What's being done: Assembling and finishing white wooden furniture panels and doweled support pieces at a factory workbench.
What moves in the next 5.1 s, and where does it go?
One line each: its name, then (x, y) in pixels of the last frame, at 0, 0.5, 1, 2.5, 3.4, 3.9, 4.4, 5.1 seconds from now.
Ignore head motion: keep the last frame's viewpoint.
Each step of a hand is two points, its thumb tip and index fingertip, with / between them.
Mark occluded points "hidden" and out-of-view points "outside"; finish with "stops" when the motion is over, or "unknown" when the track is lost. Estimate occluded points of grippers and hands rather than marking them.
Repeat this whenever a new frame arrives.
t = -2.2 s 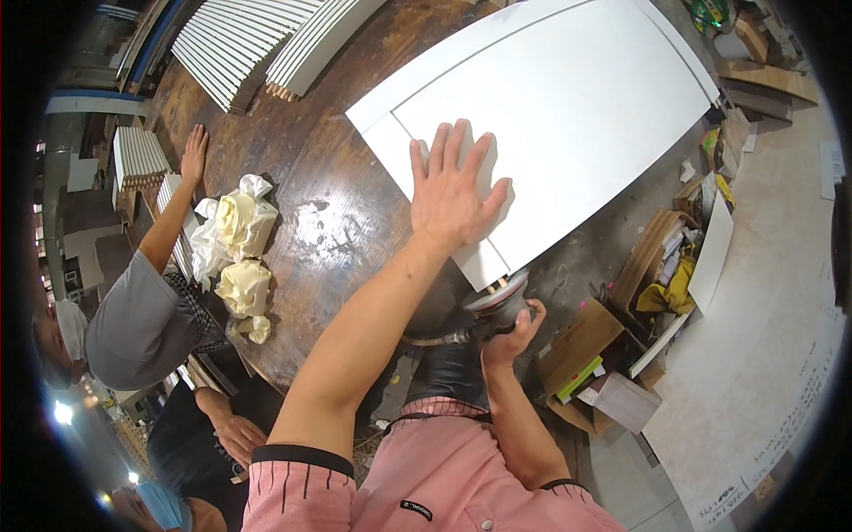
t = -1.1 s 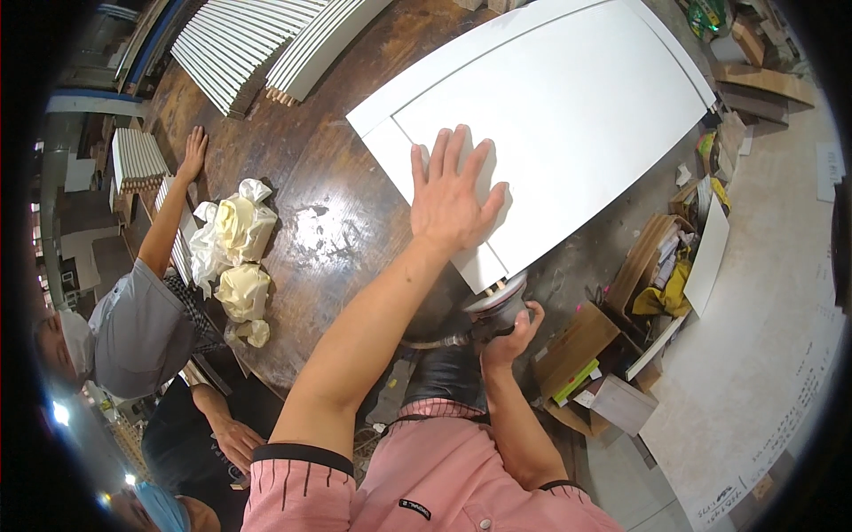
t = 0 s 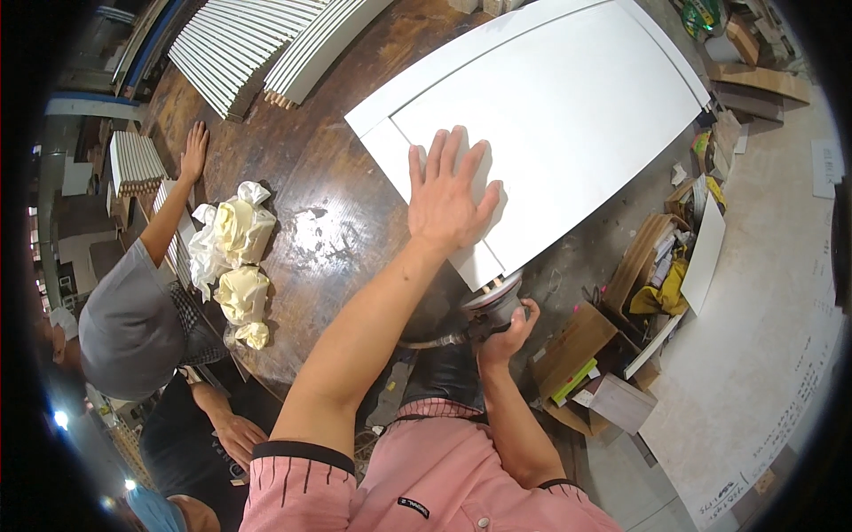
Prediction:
white framed door panel: (535, 129) (535, 129) (535, 129) (535, 129) outside outside outside outside
pneumatic orbital sander: (494, 305) (493, 301) (513, 324) (278, 306) stops
right hand: (519, 310)/(521, 298) (519, 305)/(519, 295) (546, 317)/(536, 308) (627, 233)/(612, 225) unknown

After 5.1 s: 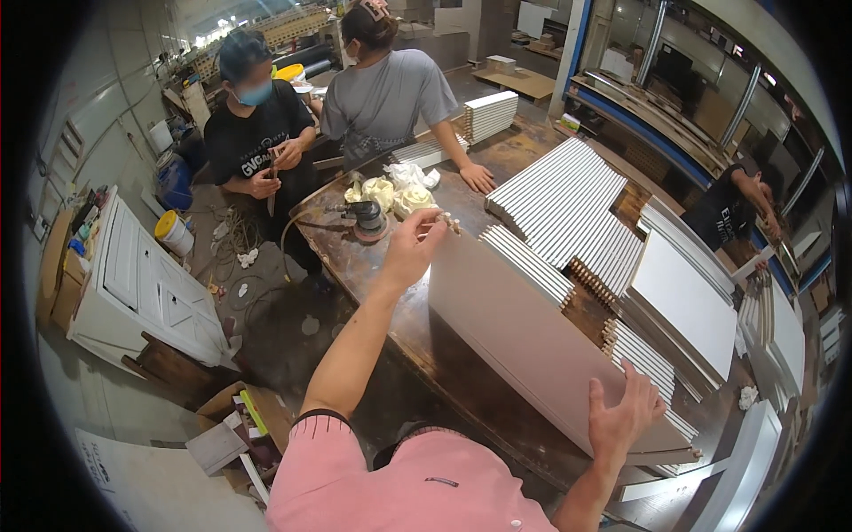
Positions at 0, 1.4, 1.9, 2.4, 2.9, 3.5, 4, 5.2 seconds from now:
white framed door panel: (526, 343) (536, 390) (540, 387) (532, 398) (519, 426) (524, 424) (513, 430) (527, 416)
long white grooved rail: (675, 481) (677, 480) (656, 499) (655, 501) (670, 491) stops
left hand: (442, 225)/(442, 213) (386, 185)/(407, 191) (392, 189)/(411, 192) (374, 197)/(393, 198) (338, 244)/(379, 253) (342, 245)/(387, 251) (336, 228)/(372, 232) (359, 233)/(393, 243)
right hand: (594, 382)/(627, 361) (640, 485)/(648, 498) (629, 514)/(630, 500) (641, 507)/(651, 514) (635, 460)/(640, 456) (629, 456)/(637, 451) (630, 451)/(634, 446) (625, 448)/(633, 441)

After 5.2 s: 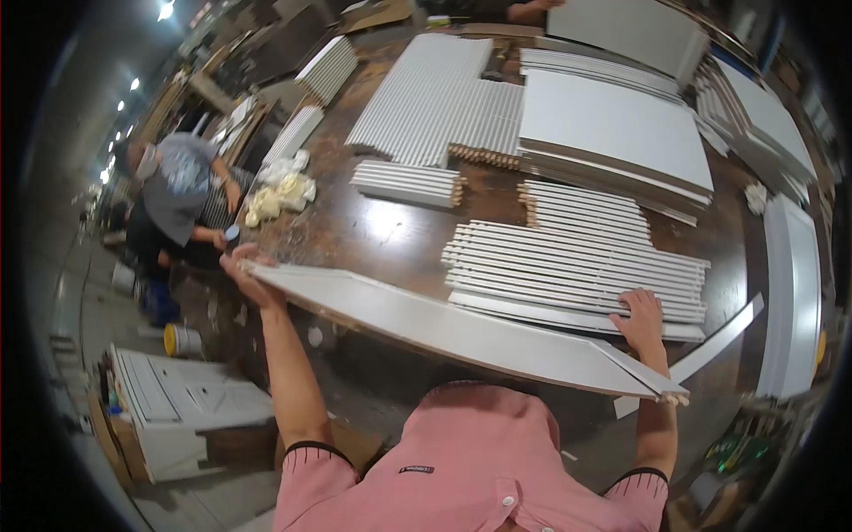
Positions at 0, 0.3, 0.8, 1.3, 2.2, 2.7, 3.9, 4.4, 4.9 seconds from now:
white framed door panel: (459, 332) (438, 330) (427, 329) (458, 309) (484, 277) (480, 276) (427, 266) (419, 265) (388, 267)
left hand: (219, 260)/(251, 248) (216, 268)/(247, 255) (217, 272)/(248, 258) (222, 227)/(248, 221) (239, 194)/(267, 195) (245, 201)/(277, 199) (278, 201)/(291, 201) (282, 214)/(285, 195) (264, 216)/(286, 204)
right hand: (617, 314)/(623, 304) (611, 314)/(616, 301) (615, 314)/(618, 310) (602, 307)/(607, 301) (694, 286)/(652, 250) (670, 337)/(687, 343) (681, 350)/(698, 358) (706, 340)/(720, 341) (666, 378)/(686, 373)

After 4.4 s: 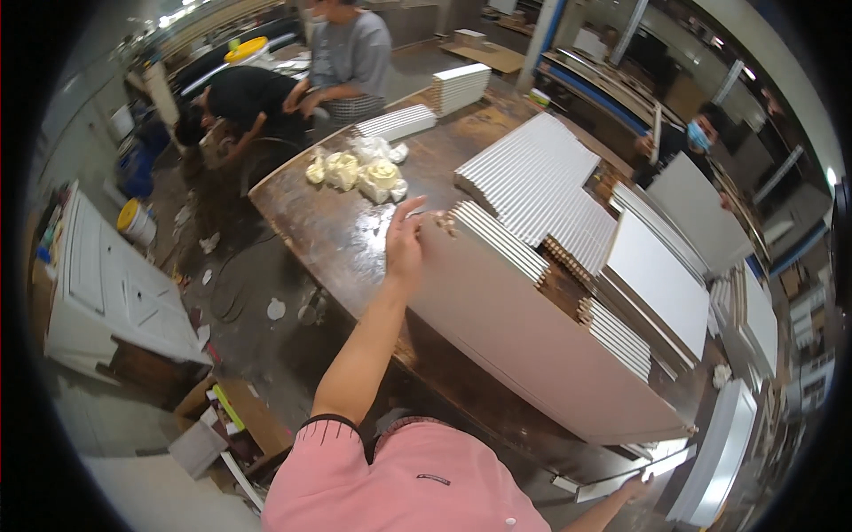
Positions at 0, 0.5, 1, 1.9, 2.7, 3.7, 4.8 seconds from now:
white framed door panel: (532, 339) (529, 336) (516, 322) (504, 336) (515, 337) (477, 303) (486, 334)
long white grooved rail: (643, 472) (633, 480) (511, 420) (481, 399) (457, 365) (459, 380) (459, 380)
left hand: (415, 214)/(426, 197) (412, 209)/(436, 212) (424, 203)/(451, 215) (428, 214)/(454, 239) (421, 212)/(450, 241) (429, 231)/(448, 246) (301, 169)/(306, 157)
right hand: (644, 467)/(653, 472) (610, 485)/(623, 487) (460, 403)/(469, 392) (463, 399)/(472, 376) (464, 368)/(456, 352) (559, 302)/(572, 283) (570, 310)/(586, 300)

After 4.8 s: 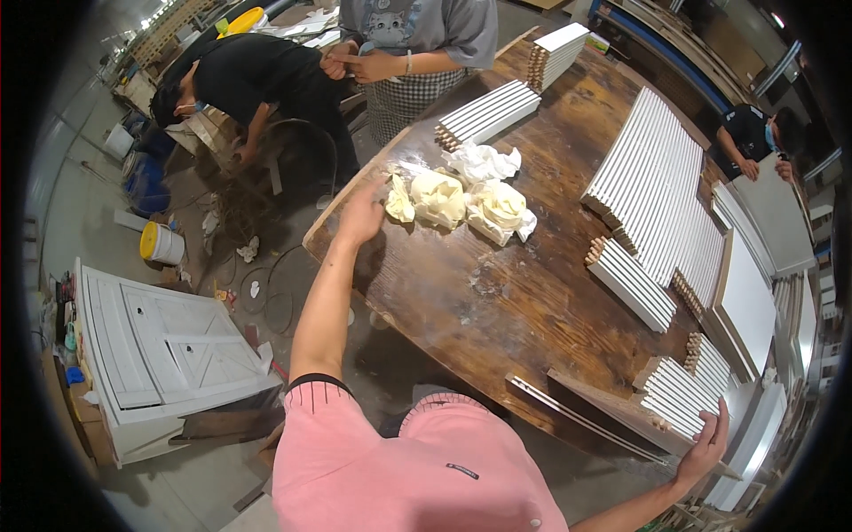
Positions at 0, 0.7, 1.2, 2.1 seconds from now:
small yellowish glue bag: (398, 199) (434, 297) (480, 378) (499, 379)
left hand: (375, 195)/(379, 175) (437, 300)/(440, 286) (481, 371)/(490, 368) (511, 376)/(503, 379)

